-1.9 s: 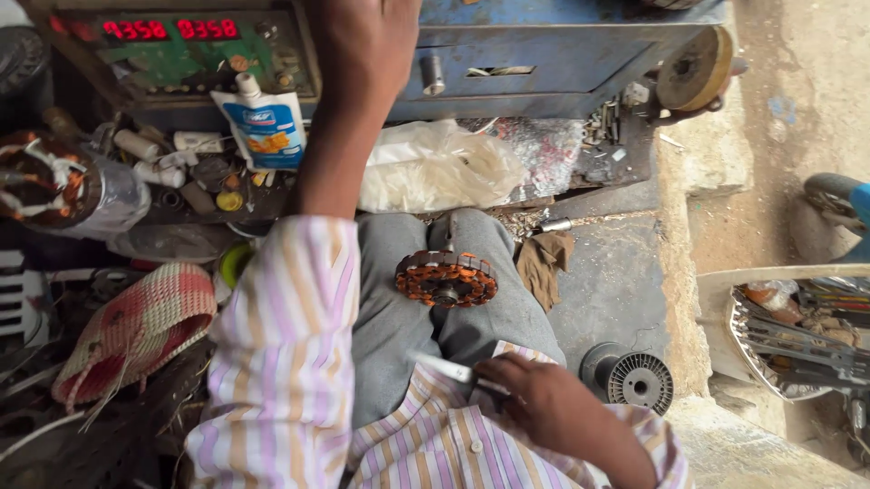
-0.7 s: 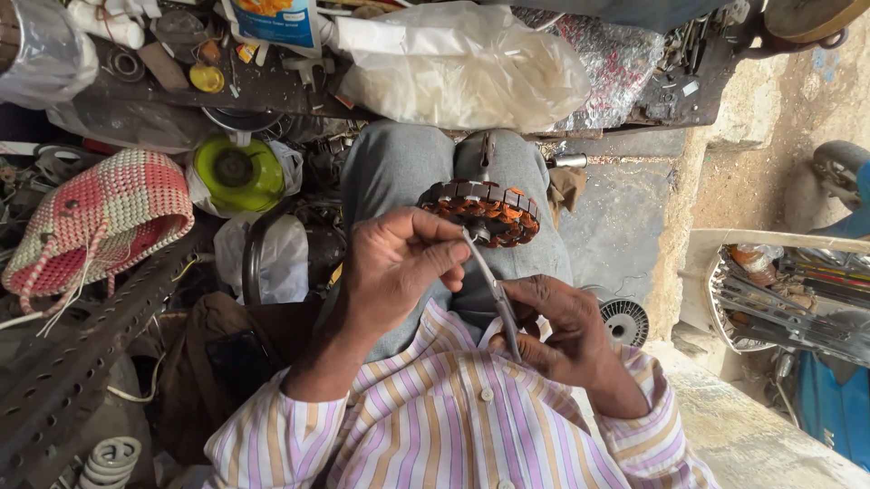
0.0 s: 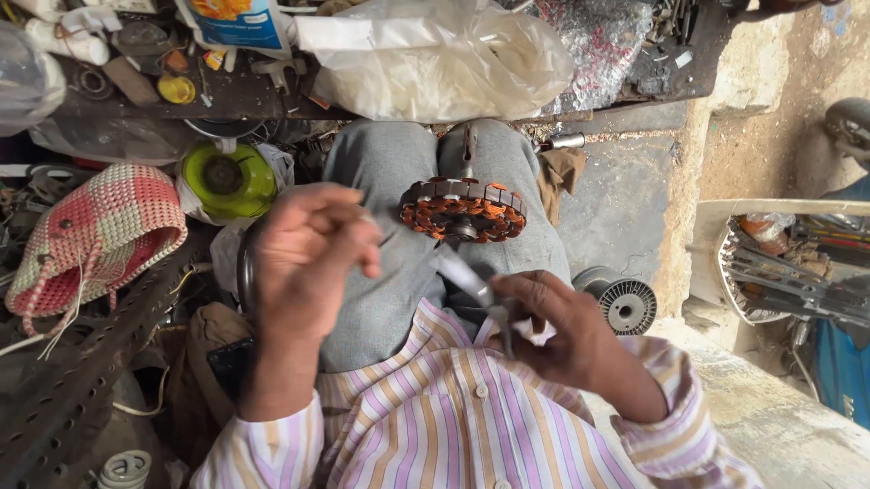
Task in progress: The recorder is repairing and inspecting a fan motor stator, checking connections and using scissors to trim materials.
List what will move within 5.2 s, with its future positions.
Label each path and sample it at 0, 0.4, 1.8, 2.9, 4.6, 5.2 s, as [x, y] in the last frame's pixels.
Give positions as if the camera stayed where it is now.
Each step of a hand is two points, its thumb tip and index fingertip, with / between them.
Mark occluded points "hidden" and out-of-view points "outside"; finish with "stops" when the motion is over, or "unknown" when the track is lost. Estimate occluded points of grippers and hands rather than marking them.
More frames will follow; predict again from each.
grey-handled scissors: [487, 297] [467, 337] [467, 337] [467, 337] [467, 337] [458, 331]
small white insulation paper piece: [367, 219] [449, 213] [480, 209] [475, 219] hidden hidden
left hand: [367, 237]/[367, 224] [436, 221]/[437, 200] [473, 246]/[479, 214] [461, 216]/[460, 197] outside unknown
right hand: [490, 345]/[492, 291] [500, 284]/[502, 257] [480, 231]/[475, 198] [478, 230]/[480, 200] [493, 247]/[515, 193] [494, 360]/[473, 324]

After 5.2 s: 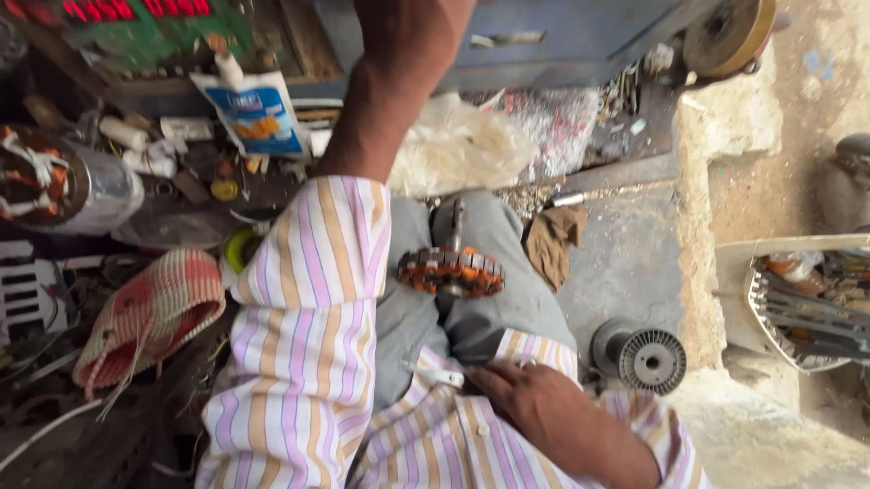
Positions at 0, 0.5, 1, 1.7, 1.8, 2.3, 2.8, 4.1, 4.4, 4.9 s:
copper-wound fan stator with shaft: [450, 273] [450, 273] [450, 273] [450, 273] [450, 273] [450, 267] [449, 265] [455, 265] [456, 262] [457, 300]
grey-handled scissors: [459, 380] [495, 344] [467, 341] [473, 350] [471, 378] [471, 363] stops
small white insulation paper piece: hidden hidden [444, 291] [400, 286] [396, 277] [455, 273] [452, 274] [466, 276] hidden hidden
right hand: [496, 408]/[475, 373] [503, 395]/[488, 336] [466, 390]/[460, 320] [497, 398]/[489, 350] [504, 409]/[497, 381] [479, 284]/[471, 250] [476, 284]/[463, 251] [472, 289]/[472, 256] [469, 277]/[469, 253] [465, 315]/[474, 281]

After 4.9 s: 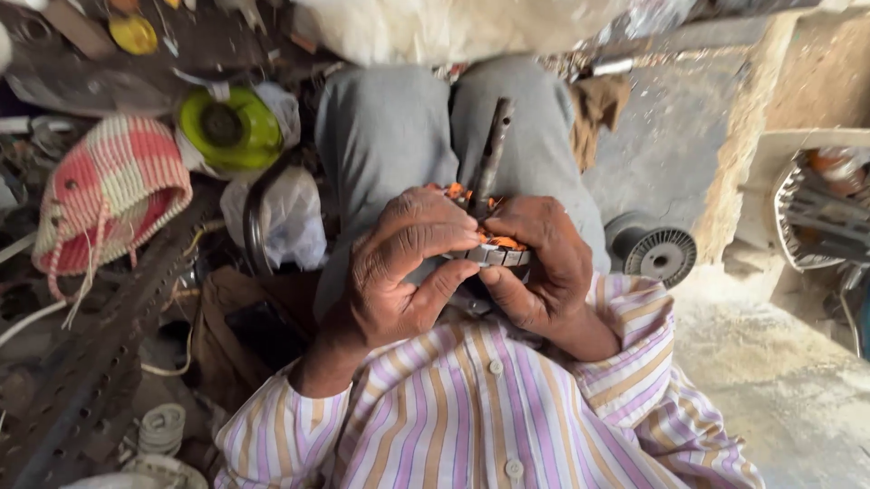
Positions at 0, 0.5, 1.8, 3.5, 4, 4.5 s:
copper-wound fan stator with shaft: [478, 249] [469, 205] [461, 175] [482, 200] stops
grey-handled scissors: [476, 307] [476, 307] [476, 307] hidden hidden [488, 340]
left hand: [477, 259]/[470, 232] [440, 221]/[434, 207] [427, 180]/[441, 170] unknown
right hand: [482, 262]/[497, 218] [456, 219]/[469, 179] [481, 191]/[475, 160] unknown

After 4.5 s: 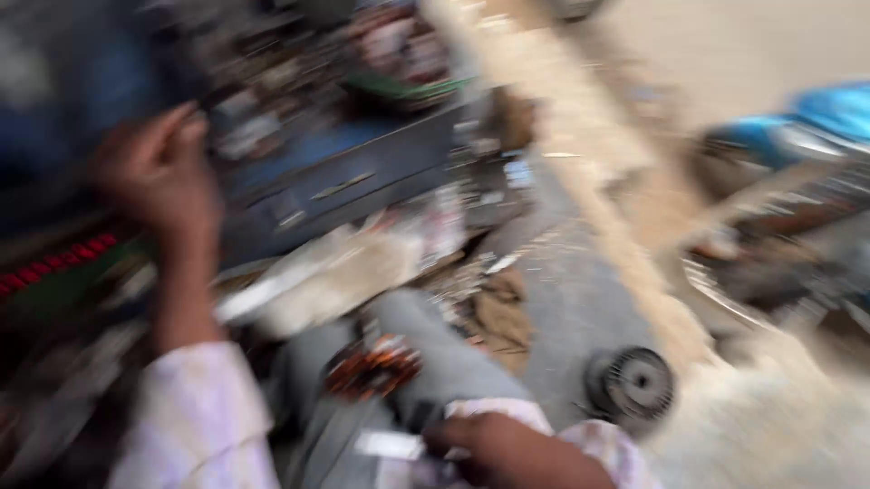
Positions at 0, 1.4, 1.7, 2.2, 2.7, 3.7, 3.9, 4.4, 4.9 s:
copper-wound fan stator with shaft: [372, 367] [372, 367] [372, 367] [352, 332] [357, 329] [342, 332] [343, 334] [352, 341] [355, 329]
grey-handled scissors: [415, 447] [380, 406] [376, 418] stops
small white insulation paper piece: hidden [275, 366] [301, 348] [316, 338] [321, 335] [333, 333] hidden hidden hidden
left hand: [186, 141]/[183, 132] [276, 379]/[272, 364] [302, 359]/[286, 346] [317, 361]/[308, 342] [322, 359]/[312, 339] [326, 340]/[310, 321] [325, 336]/[315, 328] [330, 360]/[320, 343] [327, 345]/[321, 331]
right hand: [460, 481]/[430, 464] [424, 431]/[395, 390] [408, 404]/[392, 395] [353, 335]/[338, 312] [355, 337]/[343, 318] [345, 337]/[339, 317] [348, 336]/[341, 319] [365, 354]/[360, 316] [352, 349]/[343, 315]

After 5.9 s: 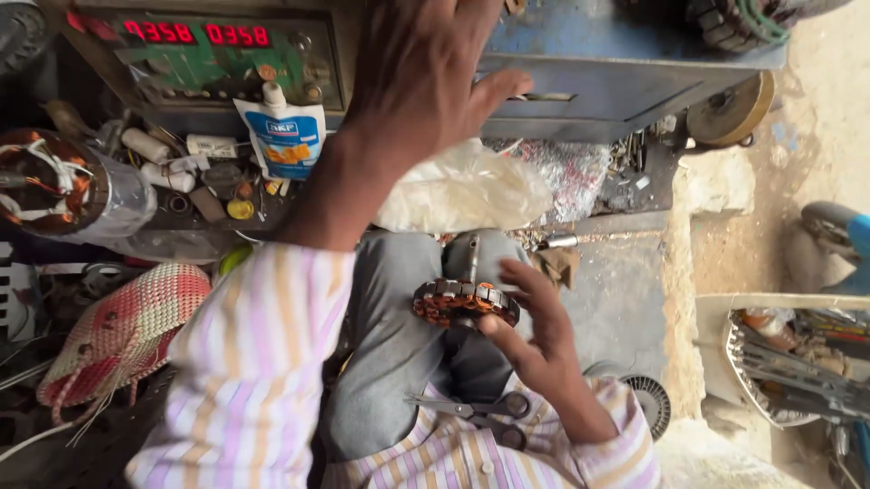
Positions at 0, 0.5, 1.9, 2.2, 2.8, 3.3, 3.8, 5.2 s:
grey-handled scissors: [476, 413] [476, 413] [470, 383] [474, 381] [469, 392] [471, 374] [473, 375] [488, 422]
small white insulation paper piece: hidden hidden [442, 338] [445, 338] [424, 328] [451, 329] [449, 328] [474, 309]
right hand: [491, 320]/[516, 268] [677, 355]/[673, 324] [475, 434]/[467, 365] [477, 430]/[467, 370] [494, 444]/[481, 399] [468, 434]/[475, 358] [467, 426]/[473, 356] [495, 321]/[487, 291]

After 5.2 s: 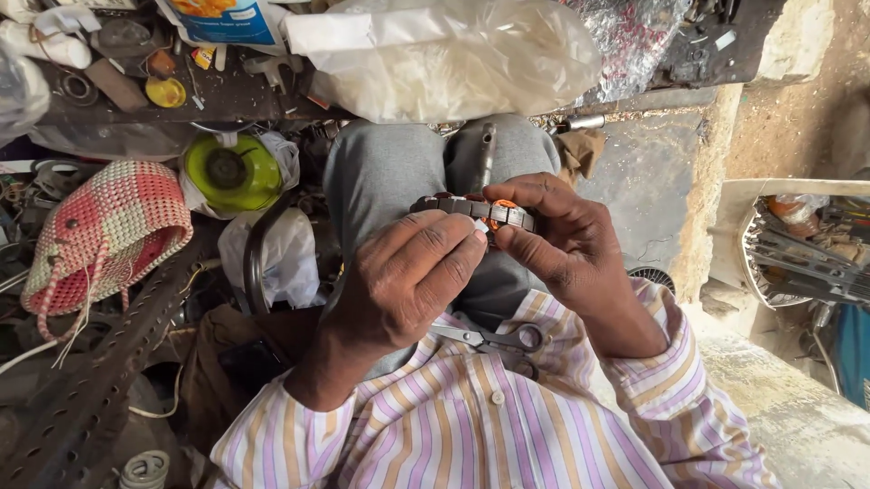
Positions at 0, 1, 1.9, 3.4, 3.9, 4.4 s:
copper-wound fan stator with shaft: [474, 215] [477, 225] [483, 223] [451, 273] [401, 397] [292, 376]
left hand: [470, 264]/[477, 233] [472, 237]/[474, 210] [468, 235]/[472, 219] [383, 286]/[386, 223] [311, 384]/[319, 304] [235, 385]/[236, 330]

